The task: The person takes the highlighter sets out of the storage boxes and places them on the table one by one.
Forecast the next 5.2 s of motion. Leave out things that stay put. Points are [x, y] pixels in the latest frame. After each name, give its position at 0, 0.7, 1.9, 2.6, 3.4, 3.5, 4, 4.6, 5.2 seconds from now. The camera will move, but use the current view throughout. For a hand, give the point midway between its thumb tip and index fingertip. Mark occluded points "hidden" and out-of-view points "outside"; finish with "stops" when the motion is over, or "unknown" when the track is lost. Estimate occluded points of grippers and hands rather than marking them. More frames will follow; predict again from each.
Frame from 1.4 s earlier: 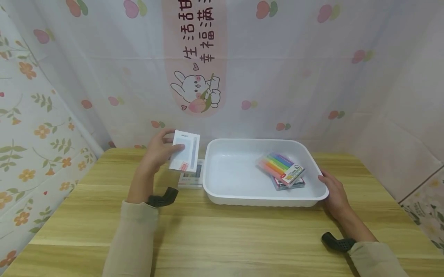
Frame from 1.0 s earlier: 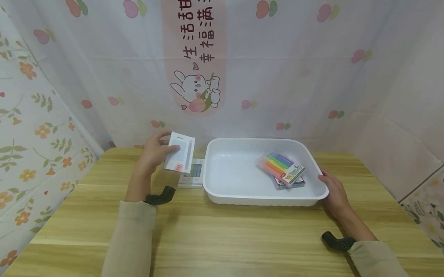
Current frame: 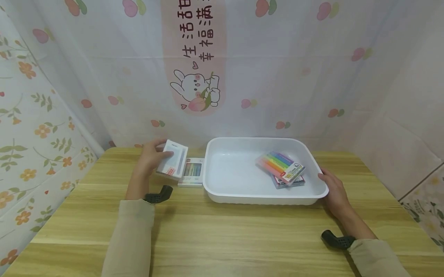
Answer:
white cardboard highlighter box: [172, 160] [171, 164] [171, 167] [172, 168] [172, 169] [172, 169] [172, 173] stops
left hand: [171, 146] [169, 152] [169, 158] [169, 159] [169, 160] [170, 157] [178, 147] [198, 144] [241, 151]

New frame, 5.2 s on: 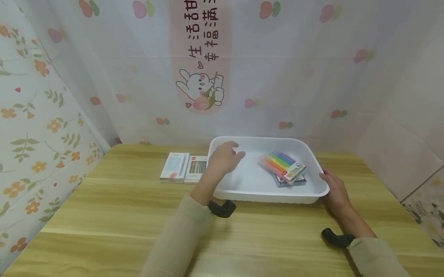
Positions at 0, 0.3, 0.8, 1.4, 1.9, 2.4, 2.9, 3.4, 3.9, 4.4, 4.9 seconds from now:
clear pack of neon rainbow highlighters: [282, 165] [282, 165] [282, 165] [284, 165] [284, 165] [282, 165] [282, 164] [281, 159] [279, 158] [276, 155] [278, 154]
left hand: [244, 149] [259, 154] [265, 159] [268, 161] [266, 161] [265, 160] [268, 156] [271, 153] [268, 150] [266, 149] [272, 151]

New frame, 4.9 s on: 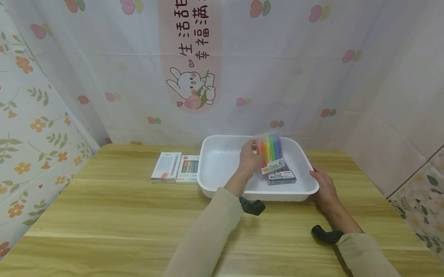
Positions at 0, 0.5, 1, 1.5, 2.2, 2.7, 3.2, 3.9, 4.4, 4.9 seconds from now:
clear pack of neon rainbow highlighters: [270, 152] [271, 152] [270, 147] [254, 147] [212, 150] [197, 146] [175, 139] [160, 140] [148, 144] [141, 149]
left hand: [264, 150] [267, 147] [265, 143] [247, 142] [207, 145] [192, 142] [170, 137] [157, 136] [146, 136] [139, 141]

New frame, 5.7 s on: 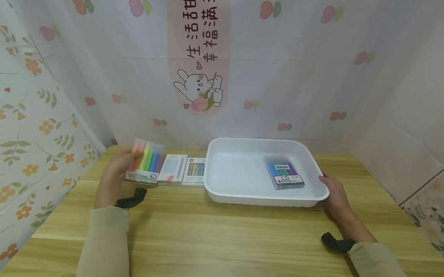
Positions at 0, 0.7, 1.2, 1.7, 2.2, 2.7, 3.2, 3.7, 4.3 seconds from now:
clear pack of neon rainbow highlighters: [145, 162] [144, 166] [144, 167] [145, 169] [147, 170] stops
left hand: [144, 153] [142, 162] [140, 163] [139, 162] [144, 161] [144, 161] [145, 162] [146, 162] [147, 166]

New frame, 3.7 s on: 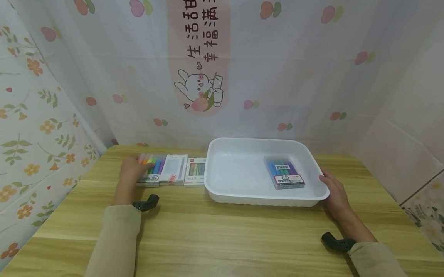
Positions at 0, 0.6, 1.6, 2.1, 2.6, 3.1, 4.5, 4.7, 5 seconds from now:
left hand: [147, 162] [147, 166] [146, 154] [156, 140] [170, 128] [198, 119] [259, 148] [265, 152] [273, 159]

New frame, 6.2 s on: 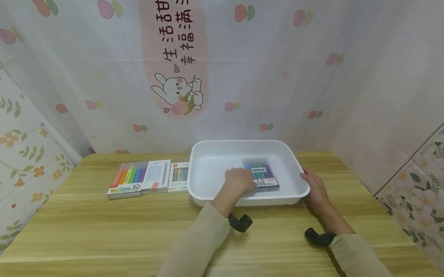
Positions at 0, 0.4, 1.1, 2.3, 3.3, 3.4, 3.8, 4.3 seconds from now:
clear pack of blue, green and purple highlighters: [260, 175] [254, 176] [255, 177] [267, 180] [268, 180] [268, 180] [273, 181] [275, 181]
left hand: [253, 186] [250, 183] [254, 182] [260, 178] [261, 167] [262, 168] [263, 169] [266, 167]

